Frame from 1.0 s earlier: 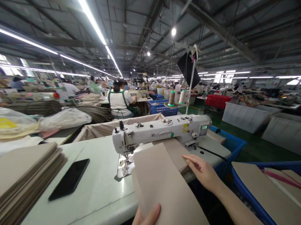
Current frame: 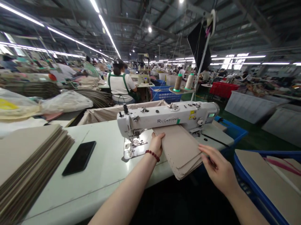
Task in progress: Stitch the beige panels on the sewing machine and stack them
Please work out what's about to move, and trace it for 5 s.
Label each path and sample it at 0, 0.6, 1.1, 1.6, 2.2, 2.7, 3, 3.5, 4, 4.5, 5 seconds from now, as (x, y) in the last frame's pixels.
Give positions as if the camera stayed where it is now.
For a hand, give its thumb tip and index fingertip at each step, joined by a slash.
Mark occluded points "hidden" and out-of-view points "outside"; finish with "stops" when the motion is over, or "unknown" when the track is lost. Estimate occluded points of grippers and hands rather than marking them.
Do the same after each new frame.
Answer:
beige panel: (179, 146) (171, 131) (174, 149) (144, 196) (109, 196) (116, 189) (115, 187) (116, 183) (117, 180) (117, 172) (117, 159)
small dark thread snips: (212, 162) hidden hidden hidden (128, 160) (135, 160) stops
left hand: (165, 134)/(159, 132) (169, 150)/(169, 147) (172, 143)/(175, 143) (119, 165)/(140, 163) (92, 190)/(103, 166) (119, 177)/(123, 159) (120, 175)/(124, 158) stops
right hand: (202, 157)/(197, 148) (189, 136)/(186, 133) (200, 183)/(181, 171) outside (134, 160)/(124, 153) (139, 159)/(130, 151) stops

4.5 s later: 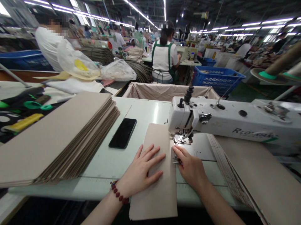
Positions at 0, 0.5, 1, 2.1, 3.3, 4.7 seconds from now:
beige panel: (157, 166) (159, 150) (160, 138) (160, 120) (159, 121) (150, 195)
small dark thread snips: (178, 162) (178, 162) (178, 162) (179, 161) (179, 162) (197, 210)
right hand: (183, 162)/(173, 146) (184, 162)/(173, 146) (183, 163)/(173, 146) (184, 162)/(173, 147) (182, 161)/(174, 148) (200, 219)/(198, 220)

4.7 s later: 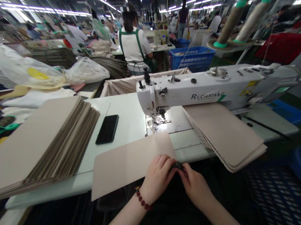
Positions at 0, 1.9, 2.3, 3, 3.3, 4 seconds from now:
beige panel: (132, 164) (32, 147) stops
beige panel: (224, 131) (224, 131) (220, 125) (181, 154) (168, 157) (143, 162)
small dark thread snips: (179, 166) (240, 172) (254, 158) hidden hidden hidden
left hand: (176, 168)/(177, 164) (49, 116)/(34, 110) (202, 128)/(201, 132) (174, 162)/(177, 158) unknown
right hand: (181, 171)/(180, 172) (236, 168)/(229, 148) (245, 158)/(238, 153) (253, 179)/(243, 156) (247, 155)/(229, 138) (164, 136)/(153, 128)

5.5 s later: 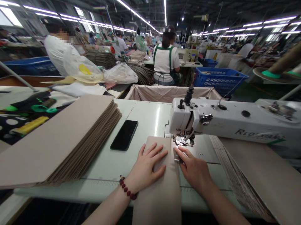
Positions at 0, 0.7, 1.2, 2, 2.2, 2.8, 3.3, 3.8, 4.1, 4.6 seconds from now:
beige panel: (159, 182) (158, 171) (159, 155) (160, 136) (159, 133) (160, 123) (160, 122) (160, 122) (158, 138) (141, 195)
left hand: (164, 167)/(169, 152) (163, 165)/(169, 154) (163, 165)/(169, 154) (165, 168)/(169, 152) (166, 168)/(170, 152) (169, 155)/(170, 140) (169, 154)/(171, 138) (169, 154)/(169, 137) (163, 143)/(163, 137) (134, 188)/(151, 174)
right hand: (185, 162)/(175, 148) (185, 162)/(175, 148) (185, 162)/(175, 148) (186, 162)/(175, 148) (186, 163)/(176, 148) (186, 162)/(178, 149) (185, 161)/(177, 149) (185, 161)/(178, 150) (184, 161)/(178, 150) (212, 214)/(210, 217)

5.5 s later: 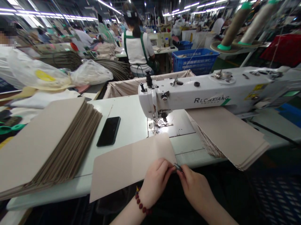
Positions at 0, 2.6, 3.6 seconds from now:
beige panel: (132, 166) (3, 144) (3, 144)
beige panel: (228, 133) (183, 163) (145, 167)
small dark thread snips: (178, 167) (232, 217) (158, 140)
left hand: (174, 171)/(174, 173) (172, 168)/(175, 155) (143, 157)/(146, 140)
right hand: (180, 172)/(181, 176) (217, 219)/(209, 211) (164, 140)/(154, 130)

